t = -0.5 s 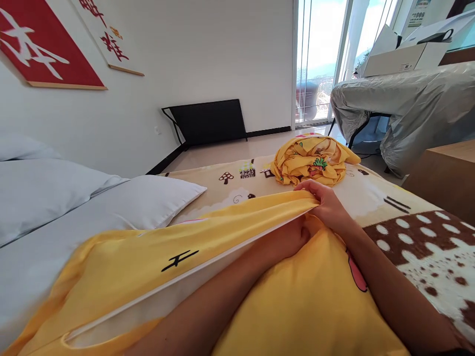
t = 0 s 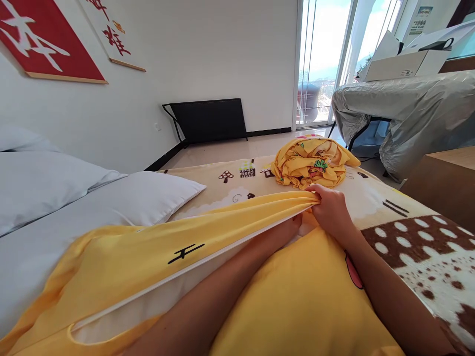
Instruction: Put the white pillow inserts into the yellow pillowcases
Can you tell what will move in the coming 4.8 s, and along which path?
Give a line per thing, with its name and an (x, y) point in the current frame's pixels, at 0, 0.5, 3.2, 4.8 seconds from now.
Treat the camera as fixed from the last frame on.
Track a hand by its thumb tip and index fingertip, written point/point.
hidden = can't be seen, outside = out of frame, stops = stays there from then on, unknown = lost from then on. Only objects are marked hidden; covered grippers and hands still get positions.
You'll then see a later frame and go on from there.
yellow rabbit-print pillowcase: (215, 237) (216, 236) (209, 246) (213, 242)
left hand: (299, 212)/(305, 205) (303, 221)/(308, 212) unknown
right hand: (316, 202)/(304, 192) (315, 204)/(300, 198) (314, 213)/(297, 205) (316, 207)/(303, 196)

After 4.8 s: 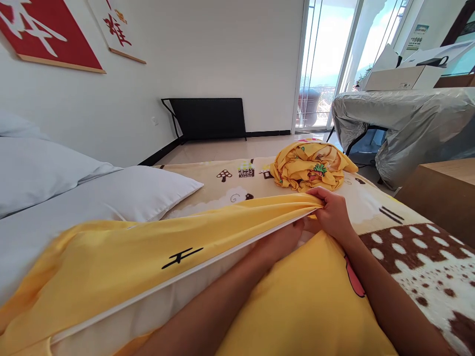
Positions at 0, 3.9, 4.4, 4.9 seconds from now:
yellow rabbit-print pillowcase: (212, 242) (207, 249) (208, 251) (206, 263)
white pillow insert: (171, 297) (165, 301) (156, 313) (147, 328)
left hand: (306, 214)/(312, 209) (303, 209)/(304, 201) unknown
right hand: (317, 210)/(304, 199) (309, 210)/(301, 208) (304, 215)/(293, 218) (322, 193)/(308, 198)

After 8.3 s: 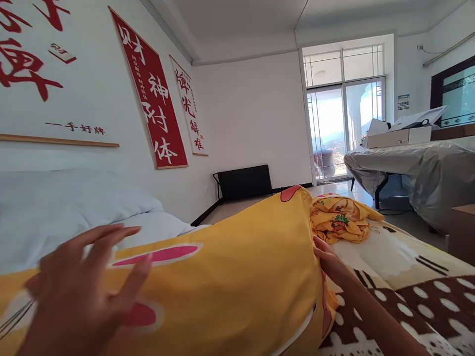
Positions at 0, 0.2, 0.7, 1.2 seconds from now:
yellow rabbit-print pillowcase: (204, 287) (216, 296) (235, 282) (228, 279)
left hand: (179, 238)/(174, 224) (275, 208)/(264, 198) (307, 196)/(306, 198) (287, 176)/(282, 185)
right hand: (311, 248)/(302, 237) (318, 263)/(307, 240) (321, 284)/(306, 263) (316, 278)/(308, 281)

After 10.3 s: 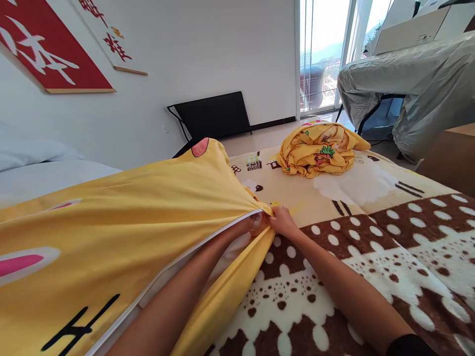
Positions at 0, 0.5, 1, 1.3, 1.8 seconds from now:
right hand: (268, 217)/(269, 223) (272, 218)/(271, 223) (268, 213)/(267, 217) (270, 207)/(268, 210) (267, 210)/(272, 215)

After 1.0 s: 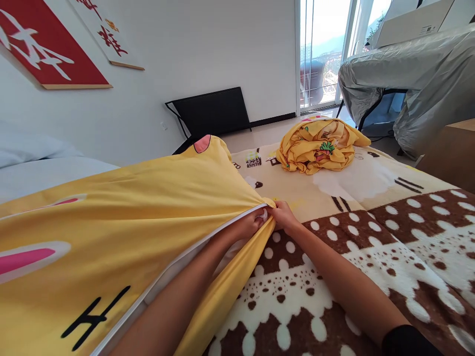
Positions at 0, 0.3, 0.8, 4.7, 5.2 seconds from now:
yellow rabbit-print pillowcase: (137, 240) (134, 242) (132, 245) (133, 254) (121, 258)
white pillow insert: (167, 279) (171, 285) (173, 284) hidden (168, 292)
left hand: (265, 218)/(269, 219) (264, 213)/(273, 208) (268, 215)/(275, 211) unknown
right hand: (267, 209)/(267, 214) (269, 203)/(267, 207) (266, 207)/(271, 212) (267, 220)/(268, 222) (264, 211)/(269, 216)

